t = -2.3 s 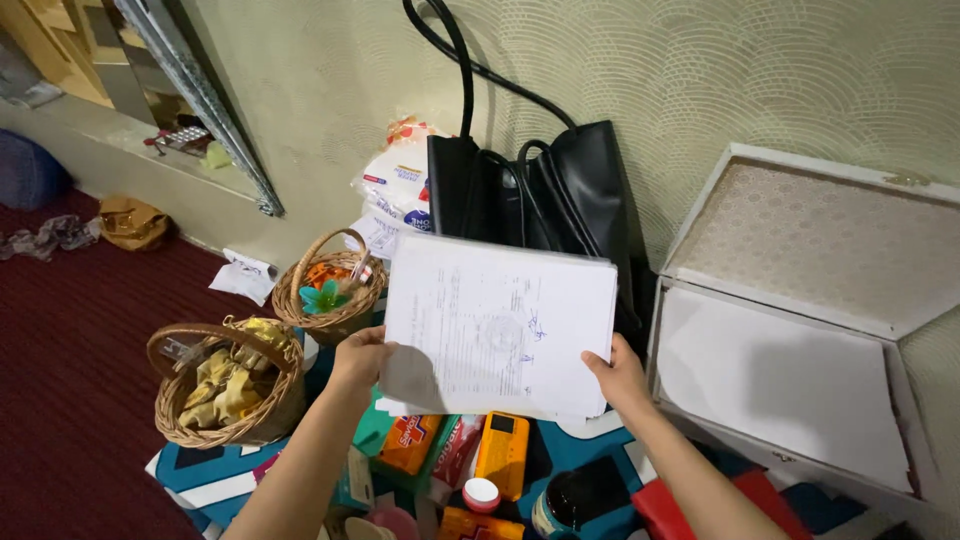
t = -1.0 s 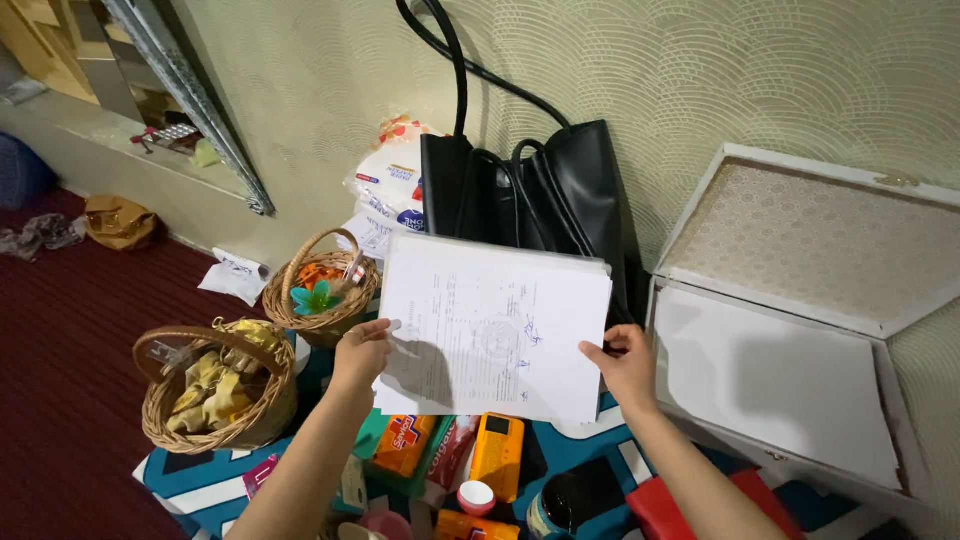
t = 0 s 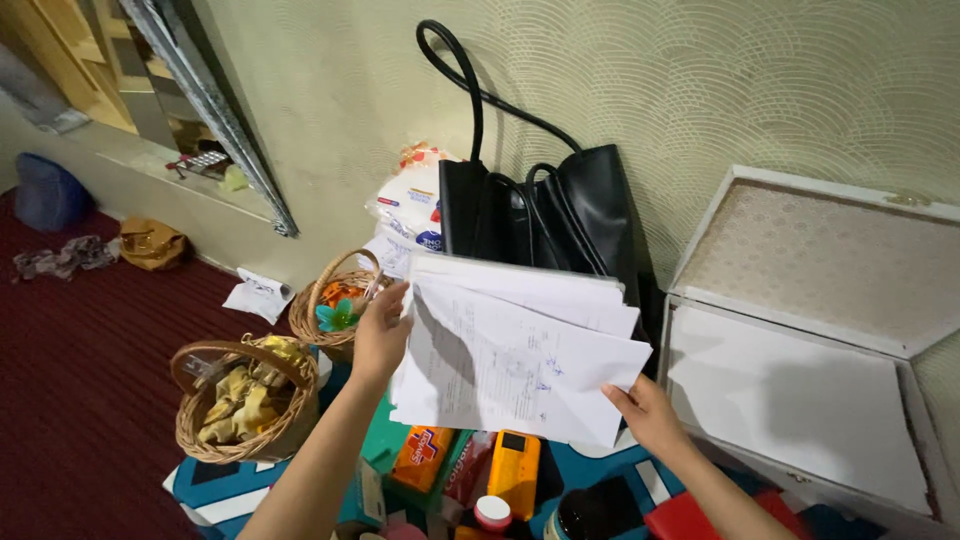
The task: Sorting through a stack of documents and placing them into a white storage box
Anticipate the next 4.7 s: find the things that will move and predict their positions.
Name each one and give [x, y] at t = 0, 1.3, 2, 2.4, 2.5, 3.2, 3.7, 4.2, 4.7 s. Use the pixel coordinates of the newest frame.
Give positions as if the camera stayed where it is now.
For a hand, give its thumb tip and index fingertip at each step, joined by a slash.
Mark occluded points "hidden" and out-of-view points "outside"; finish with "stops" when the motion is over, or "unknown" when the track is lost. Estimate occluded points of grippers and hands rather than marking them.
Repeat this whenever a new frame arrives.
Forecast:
bordered certificate with stamped back page: [514, 364] [501, 366] [566, 358] [511, 341] [515, 335] [641, 338] [841, 395] [794, 397] [782, 397]
left hand: [408, 316]/[410, 285] [427, 313]/[424, 303] [394, 334]/[389, 347] [470, 310]/[479, 296] [478, 322]/[475, 292] [519, 341]/[526, 314] [548, 355]/[548, 340] [503, 353]/[512, 348] [447, 356]/[455, 350]
right hand: [604, 386]/[599, 373] [465, 321]/[456, 301] [584, 328]/[559, 311] [565, 380]/[514, 360] [584, 408]/[552, 356] [762, 441]/[776, 385] outside [919, 460]/[902, 442] [852, 423]/[849, 389]

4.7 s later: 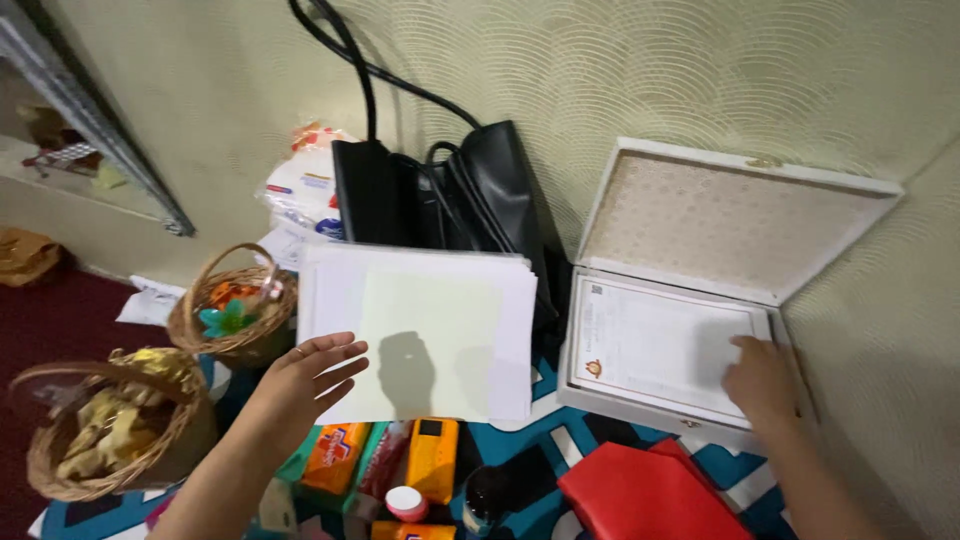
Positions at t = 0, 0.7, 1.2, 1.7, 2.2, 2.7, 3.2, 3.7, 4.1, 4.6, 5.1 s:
pale green sheets: [427, 345] [427, 345] [422, 356] [444, 304] [444, 304] [433, 320] [421, 314] [641, 316] [684, 352] stops
left hand: [340, 346]/[351, 339] [298, 359]/[310, 351] [336, 384]/[321, 340] [364, 328]/[375, 320] [363, 330]/[381, 326] [360, 340]/[381, 342] [351, 340]/[373, 332] [332, 349]/[332, 319] [331, 346]/[342, 327] [316, 356]/[330, 341] [320, 361]/[335, 352]
right hand: [730, 365]/[727, 336] [469, 319]/[490, 275] [476, 321]/[491, 315] [499, 282]/[517, 250] [508, 269]/[510, 253] [496, 281]/[499, 279] [499, 293]/[497, 289] [662, 366]/[661, 362] [667, 392]/[681, 404] [674, 376]/[680, 363] [501, 320]/[505, 292]

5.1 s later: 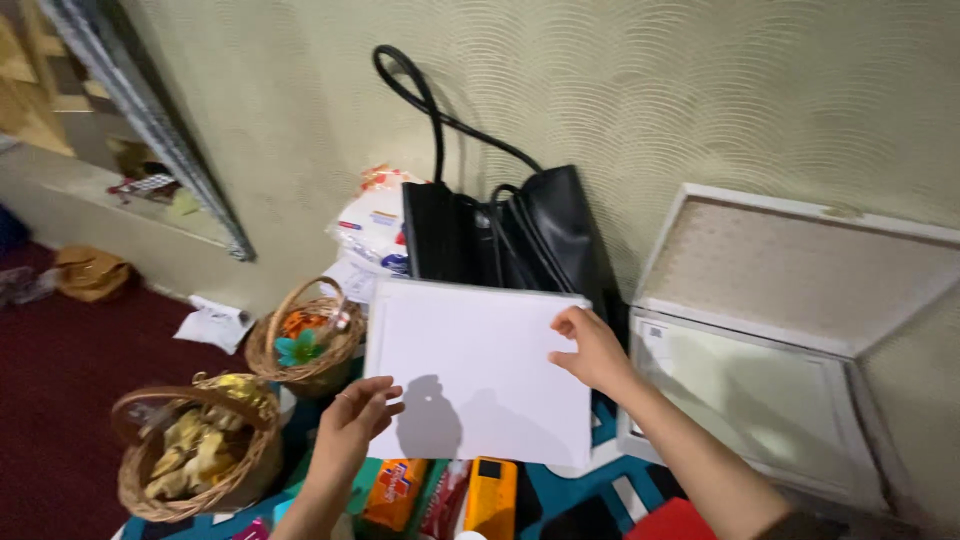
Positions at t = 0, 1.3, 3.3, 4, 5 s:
white printed form with photo: [482, 376] [473, 384] [654, 398] [769, 411] [863, 451]
left hand: [379, 392]/[392, 384] [402, 325]/[392, 322] [430, 449]/[493, 427] [492, 468]/[521, 454] [464, 464]/[481, 459]
right hand: [552, 358]/[557, 329] [533, 361]/[535, 322] [753, 401]/[765, 395] [848, 419]/[854, 414] [567, 350]/[566, 326]

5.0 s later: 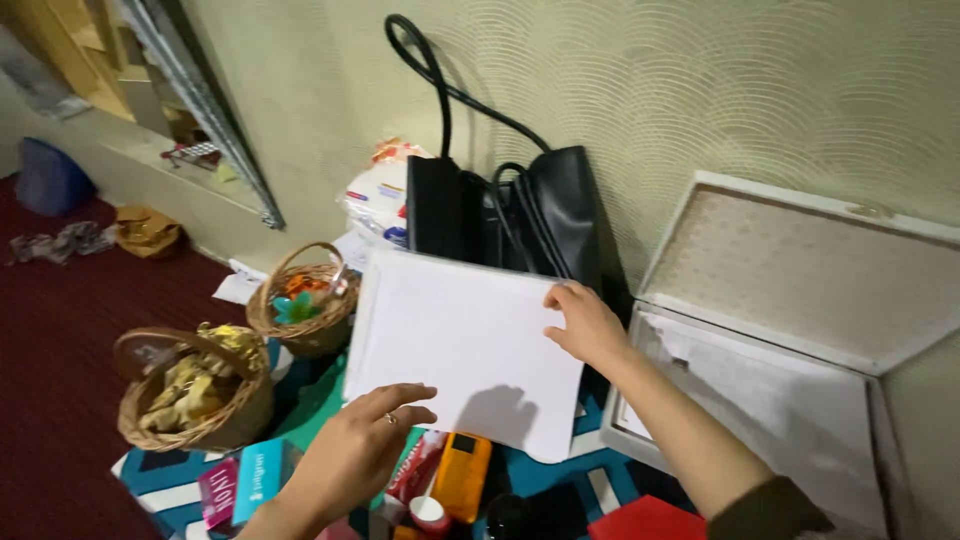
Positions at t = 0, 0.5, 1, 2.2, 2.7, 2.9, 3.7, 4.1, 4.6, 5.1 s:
white printed pages with table: [471, 355] [471, 355] [485, 353] [496, 319] [619, 321] [817, 316] [770, 403] [753, 403] stops
left hand: [410, 422]/[428, 421] [356, 424]/[380, 419] [374, 372]/[401, 381] [390, 314]/[404, 315] [420, 326]/[431, 307] [424, 330]/[438, 312] [418, 342]/[430, 332] [419, 352]/[431, 344] [442, 404]/[446, 378] [437, 441]/[442, 442]
right hand: [550, 334]/[551, 310] [534, 334]/[539, 294] [555, 325]/[544, 325] [631, 365]/[633, 324] [736, 389]/[735, 380] [941, 412]/[945, 403] [887, 463]/[879, 454] [852, 467]/[865, 459] [673, 438]/[694, 377] [673, 441]/[691, 381]

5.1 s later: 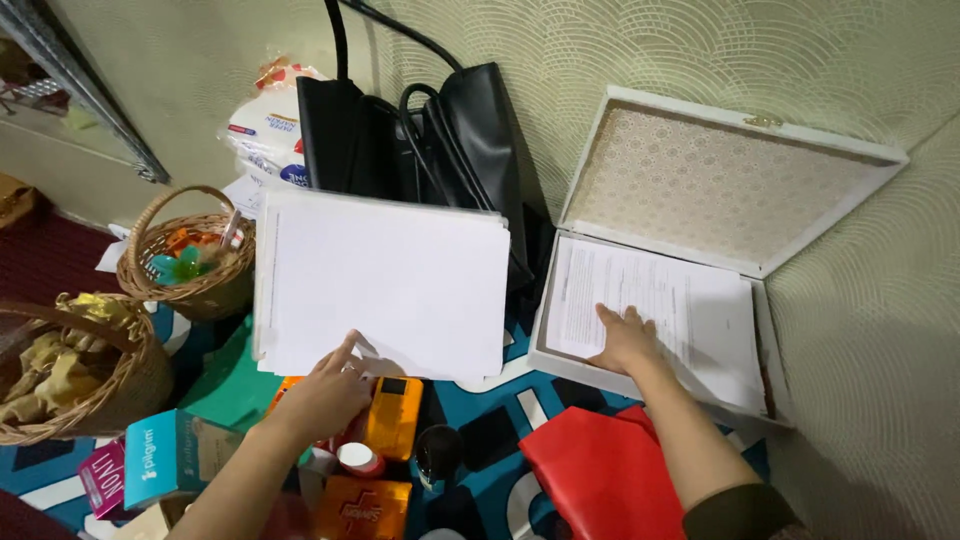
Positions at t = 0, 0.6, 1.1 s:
right hand: [587, 366]/[602, 308] [587, 363]/[602, 308] [591, 347]/[609, 328]

